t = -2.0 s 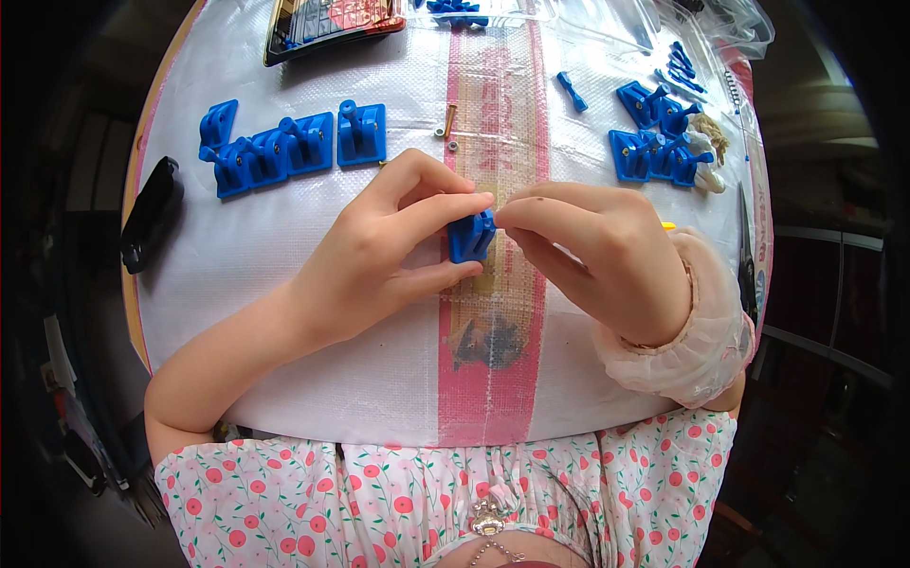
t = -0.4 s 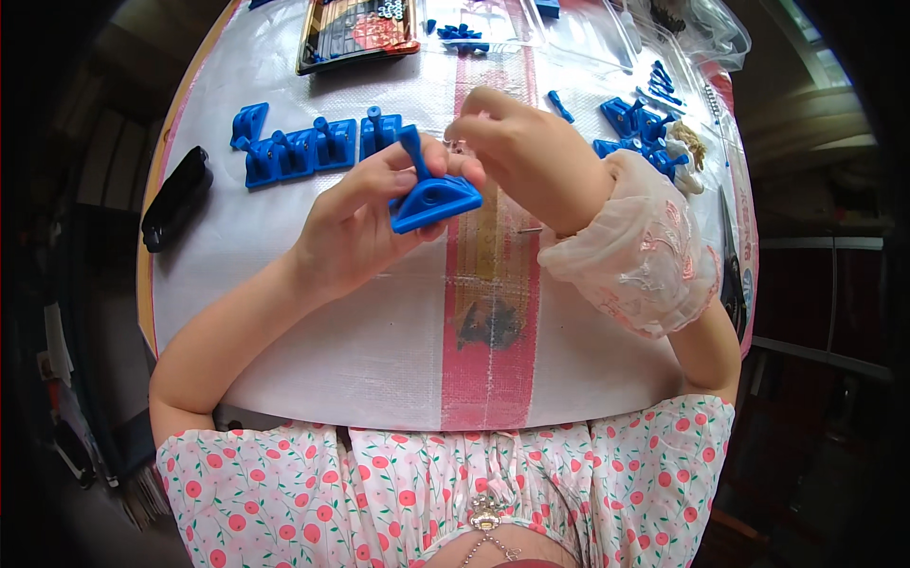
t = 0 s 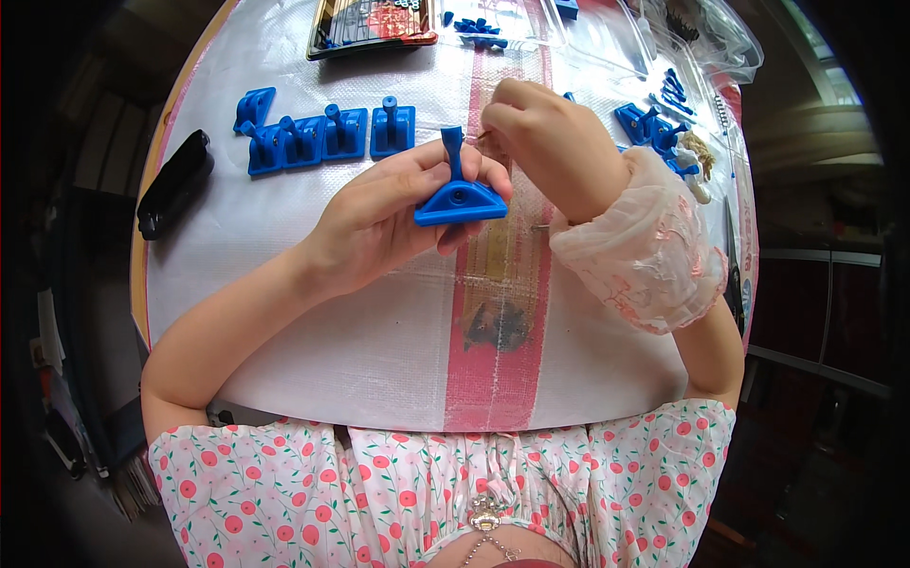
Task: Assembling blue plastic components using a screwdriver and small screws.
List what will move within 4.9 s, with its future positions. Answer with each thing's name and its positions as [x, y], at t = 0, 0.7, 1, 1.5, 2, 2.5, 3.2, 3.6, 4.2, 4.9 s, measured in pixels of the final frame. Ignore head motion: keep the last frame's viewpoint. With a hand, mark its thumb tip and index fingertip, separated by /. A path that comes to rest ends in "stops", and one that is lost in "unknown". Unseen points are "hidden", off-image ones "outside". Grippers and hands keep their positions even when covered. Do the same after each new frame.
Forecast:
blue plastic bracket with lever: [461, 199] [462, 196] [469, 198] [457, 195] [467, 215] [479, 204] [492, 268] [502, 297] [498, 306] [504, 323]
brass screw: [483, 138] [481, 196] [482, 195] [469, 197] hidden hidden hidden hidden hidden hidden
left hand: [435, 148]/[467, 177] [437, 158]/[478, 172] [449, 167]/[475, 174] [452, 177]/[467, 175] [474, 233]/[475, 191] [475, 241]/[484, 200] [460, 271]/[498, 255] [459, 309]/[486, 297] [453, 315]/[480, 321] [448, 313]/[481, 299]
right hand: [504, 134]/[491, 121] [490, 231]/[496, 208] [483, 225]/[496, 201] [482, 231]/[481, 216] [475, 238]/[498, 188] [519, 217]/[511, 183] [475, 165]/[471, 145] [524, 240]/[513, 223] [521, 320]/[509, 308] [524, 337]/[489, 280]

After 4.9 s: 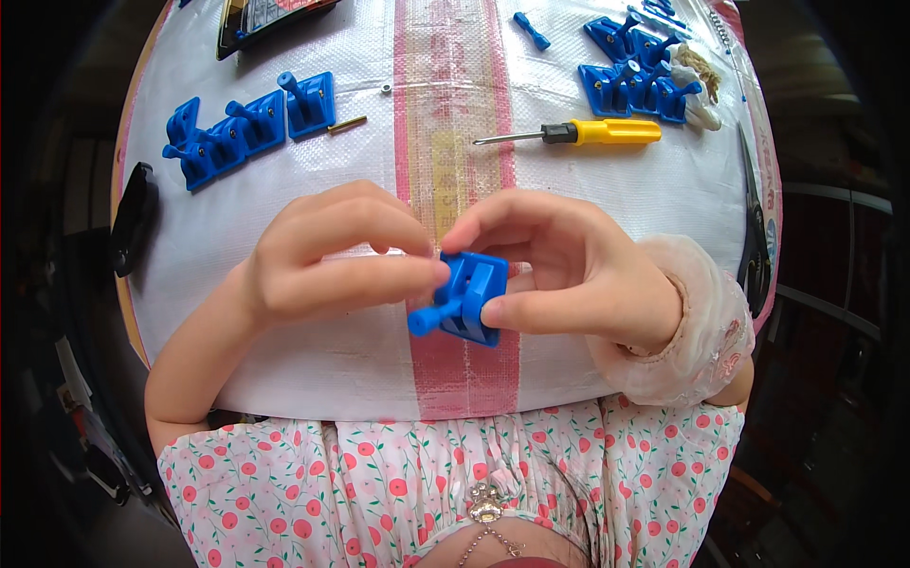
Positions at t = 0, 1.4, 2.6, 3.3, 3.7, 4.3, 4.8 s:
blue plastic bracket with lever: [469, 298] [462, 221] [434, 256] [432, 264] [428, 262] [428, 258] [431, 265]
yellow-handled screwdriver: [572, 132] [572, 132] [572, 201] [569, 256] [564, 251] [561, 226] [561, 242]
left hand: [411, 290]/[438, 273] [437, 244]/[445, 189] [392, 258]/[425, 246] [394, 274]/[387, 262] [391, 271]/[384, 259] [387, 268]/[376, 255] [392, 273]/[384, 260]
right hand: [486, 318]/[444, 249] [495, 251]/[490, 205] [587, 221]/[567, 188] [585, 270]/[570, 248] [577, 271]/[566, 240] [575, 263]/[591, 224] [575, 275]/[593, 242]

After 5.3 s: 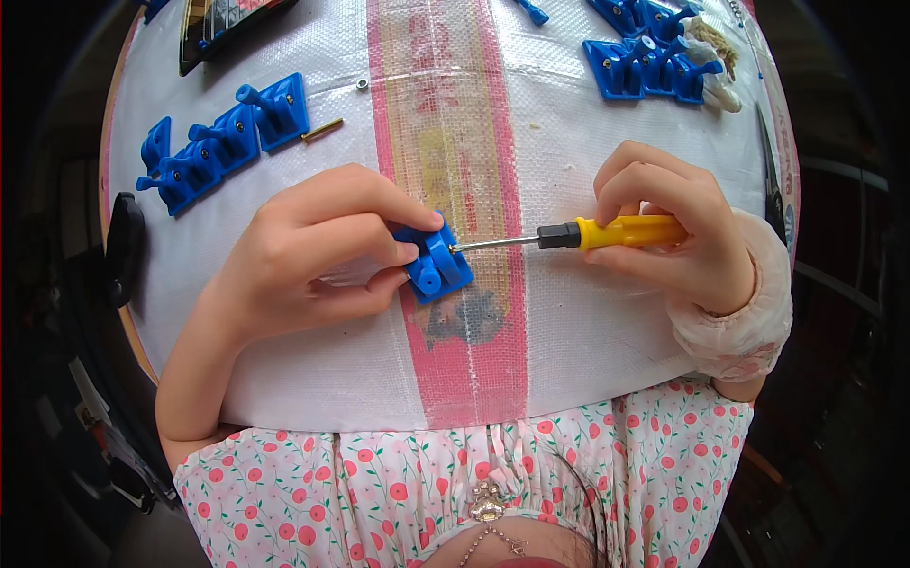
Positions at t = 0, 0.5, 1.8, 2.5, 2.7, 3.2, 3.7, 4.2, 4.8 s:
yellow-handled screwdriver: [573, 234] [575, 227] [571, 231] [571, 229] [576, 221] [577, 218] [576, 221] [575, 214] [574, 207]
right hand: [589, 263]/[604, 228] [597, 254]/[610, 217] [594, 251]/[607, 220] [595, 252]/[604, 216] [601, 246]/[607, 213] [599, 240]/[605, 203] [607, 238]/[601, 200] [615, 231]/[613, 195] [610, 227]/[618, 185]

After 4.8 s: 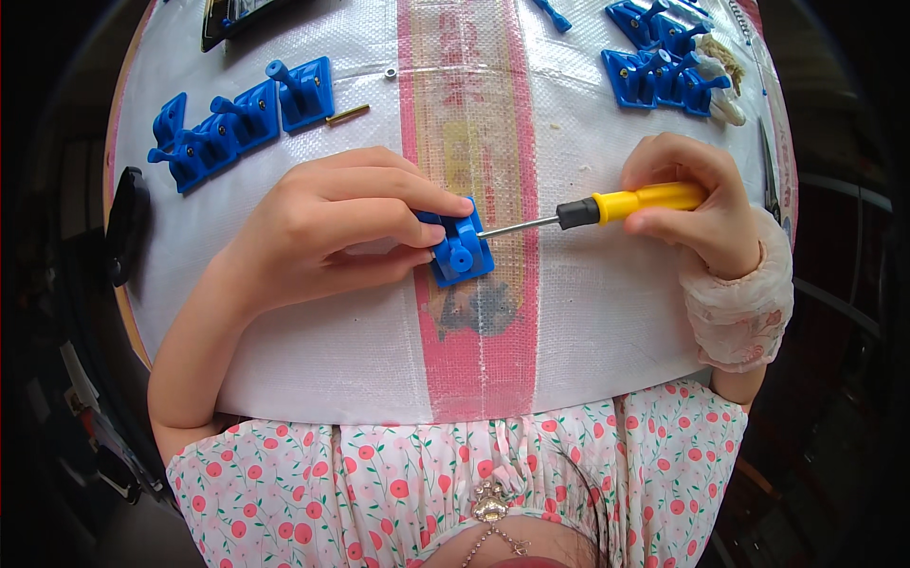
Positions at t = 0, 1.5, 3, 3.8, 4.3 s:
right hand: [623, 231]/[632, 192] [631, 251]/[633, 198] [639, 236]/[647, 182] [646, 215]/[649, 183] [630, 220]/[642, 176]

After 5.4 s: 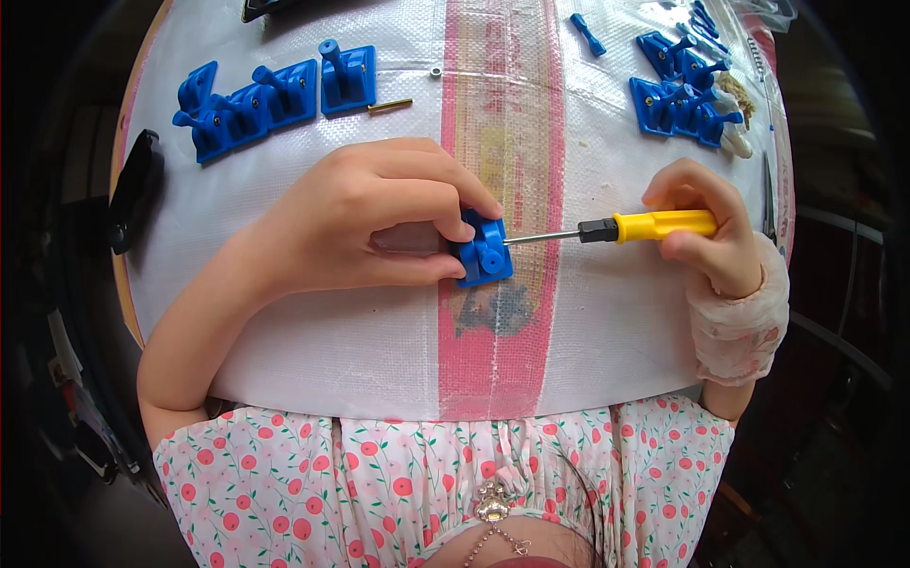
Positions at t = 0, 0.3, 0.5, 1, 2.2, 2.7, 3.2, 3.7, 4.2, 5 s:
blue plastic bracket with lever: [483, 250] [485, 250] [486, 249] [482, 249] [478, 254] [490, 252] [489, 252] [485, 257] [466, 246] [461, 206]
yellow-handled screwdriver: [613, 229] [616, 223] [613, 218] [612, 226] [613, 237] [624, 245] [614, 244] [614, 254] [608, 255] [595, 232]
right hand: [656, 252]/[659, 209] [646, 241]/[660, 198] [652, 235]/[652, 200] [663, 225]/[664, 214] [634, 259]/[638, 223] [650, 257]/[644, 244] [635, 233]/[630, 249] [641, 229]/[624, 257] [648, 248]/[622, 263] [630, 270]/[620, 228]

